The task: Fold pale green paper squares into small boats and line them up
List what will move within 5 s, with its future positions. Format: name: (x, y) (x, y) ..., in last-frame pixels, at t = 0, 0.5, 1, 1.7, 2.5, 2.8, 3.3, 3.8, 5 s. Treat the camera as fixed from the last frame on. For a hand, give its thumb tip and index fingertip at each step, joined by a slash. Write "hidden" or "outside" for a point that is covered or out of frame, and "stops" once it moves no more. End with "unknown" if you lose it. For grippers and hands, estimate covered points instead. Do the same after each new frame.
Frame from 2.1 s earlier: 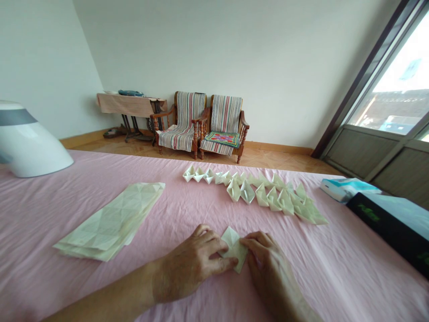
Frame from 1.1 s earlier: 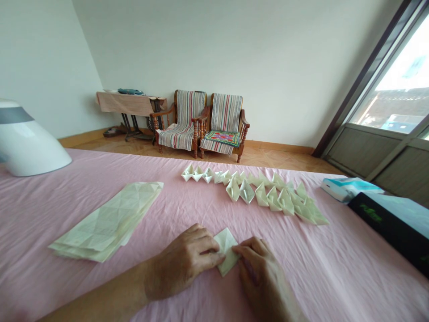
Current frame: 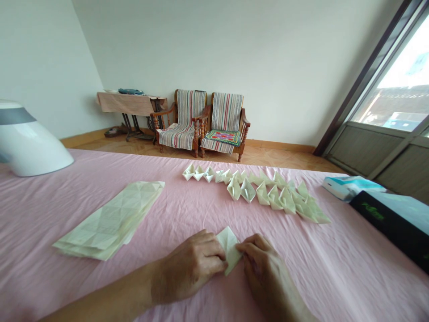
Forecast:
pale green folded paper: (228, 249) (228, 248) (228, 249) (229, 249) (225, 249) (226, 250) (226, 247) (226, 251) (223, 259)
left hand: (226, 269)/(226, 277) (222, 276)/(231, 276) (220, 276)/(228, 274) (214, 277)/(233, 270) (213, 279)/(225, 276) (213, 279)/(227, 272) (212, 281)/(228, 255) (223, 280)/(231, 238) (211, 254)/(206, 266)
right hand: (250, 259)/(237, 263) (244, 259)/(227, 250) (247, 263)/(230, 248) (255, 265)/(240, 244) (234, 247)/(227, 227) (244, 250)/(233, 238) (233, 282)/(222, 264) (234, 277)/(223, 255) (241, 255)/(232, 258)

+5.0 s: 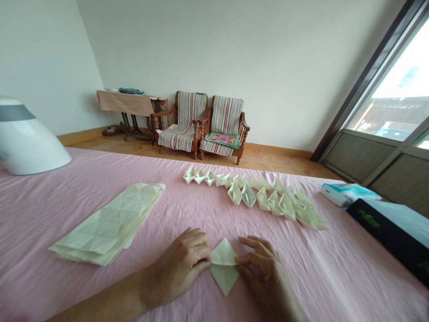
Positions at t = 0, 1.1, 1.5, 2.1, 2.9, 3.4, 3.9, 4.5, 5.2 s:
left hand: (213, 260)/(208, 272) (212, 265)/(211, 268) (209, 261)/(206, 264) (213, 258)/(207, 260) (209, 258)/(205, 262) (208, 257)/(205, 261) (210, 255)/(222, 255) (218, 257)/(233, 258) (222, 258)/(230, 256)
right hand: (242, 261)/(234, 264) (230, 263)/(228, 269) (232, 264)/(233, 274) (235, 256)/(240, 268) (238, 261)/(241, 270) (239, 258)/(241, 270) (238, 257)/(240, 269) (243, 263)/(234, 256) (227, 273)/(221, 263)

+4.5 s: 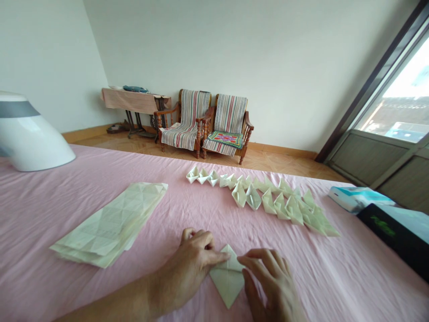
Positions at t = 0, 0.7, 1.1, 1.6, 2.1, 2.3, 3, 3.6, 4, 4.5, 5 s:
left hand: (222, 261)/(237, 263) (226, 263)/(234, 261) (226, 266)/(230, 263) (222, 267)/(228, 262) (217, 263)/(223, 261) (204, 265)/(217, 264) (208, 272)/(233, 273) (204, 279)/(217, 279) (206, 274)/(220, 277) (208, 274)/(216, 280) (203, 265)/(206, 287)
right hand: (248, 269)/(238, 261) (231, 279)/(225, 268) (240, 279)/(229, 269) (262, 287)/(245, 270) (234, 284)/(224, 265) (232, 283)/(222, 263) (233, 286)/(224, 268) (250, 282)/(239, 274) (255, 288)/(236, 276) (245, 287)/(228, 264) (262, 292)/(245, 273)

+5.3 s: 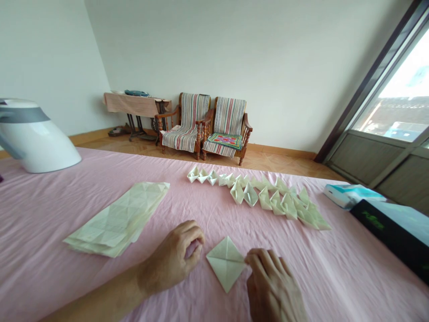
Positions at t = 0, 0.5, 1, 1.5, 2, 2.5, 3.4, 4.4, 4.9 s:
left hand: (198, 246)/(204, 254) (212, 264)/(206, 257) (216, 251)/(211, 260) (218, 281)/(227, 289) (212, 257)/(220, 264) (216, 271)/(216, 278) (210, 266)/(206, 273) (213, 260)/(207, 266) (210, 261)/(207, 266)
right hand: (257, 274)/(243, 265) (251, 273)/(239, 276) (245, 271)/(235, 273) (252, 278)/(236, 278) (250, 260)/(242, 260) (236, 278)/(227, 280) (246, 268)/(238, 273) (241, 260)/(242, 270) (241, 259)/(241, 270)

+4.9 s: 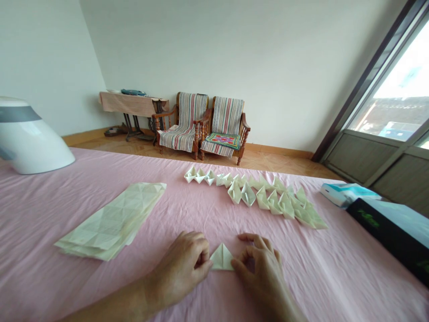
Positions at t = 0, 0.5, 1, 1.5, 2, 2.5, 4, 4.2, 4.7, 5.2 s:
left hand: (206, 262)/(203, 268) (217, 264)/(230, 269) (217, 264)/(230, 268) (217, 265)/(233, 268) (218, 264)/(231, 266) (218, 268)/(231, 256) (217, 269)/(223, 269) (214, 264)/(221, 270) (213, 277)/(210, 264) (208, 271)/(221, 261)
right hand: (238, 260)/(238, 271) (237, 259)/(239, 269) (247, 255)/(240, 262) (251, 287)/(232, 271) (252, 288)/(233, 261) (239, 285)/(221, 264) (259, 286)/(239, 260) (258, 286)/(240, 262) (244, 283)/(224, 266) (251, 284)/(233, 265)

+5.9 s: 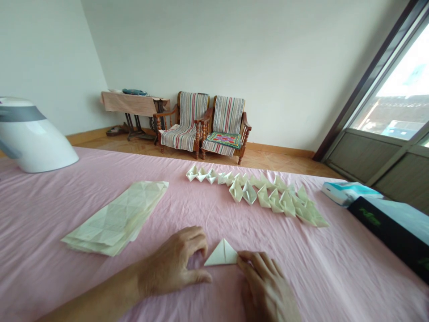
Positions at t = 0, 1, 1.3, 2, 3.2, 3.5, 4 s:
pale green folded paper: (224, 255) (227, 244) (227, 239) (225, 237) (225, 241) (226, 244) (227, 247)
left hand: (214, 280)/(201, 265) (225, 239)/(226, 240) (227, 240)/(226, 238) (229, 242)/(224, 240) (219, 241)/(221, 235) (215, 245)/(221, 240) (217, 250)/(226, 247)
right hand: (253, 279)/(235, 262) (228, 249)/(223, 244) (228, 253)/(222, 242) (228, 255)/(221, 243) (229, 246)/(225, 240) (235, 248)/(228, 235) (241, 249)/(227, 246)

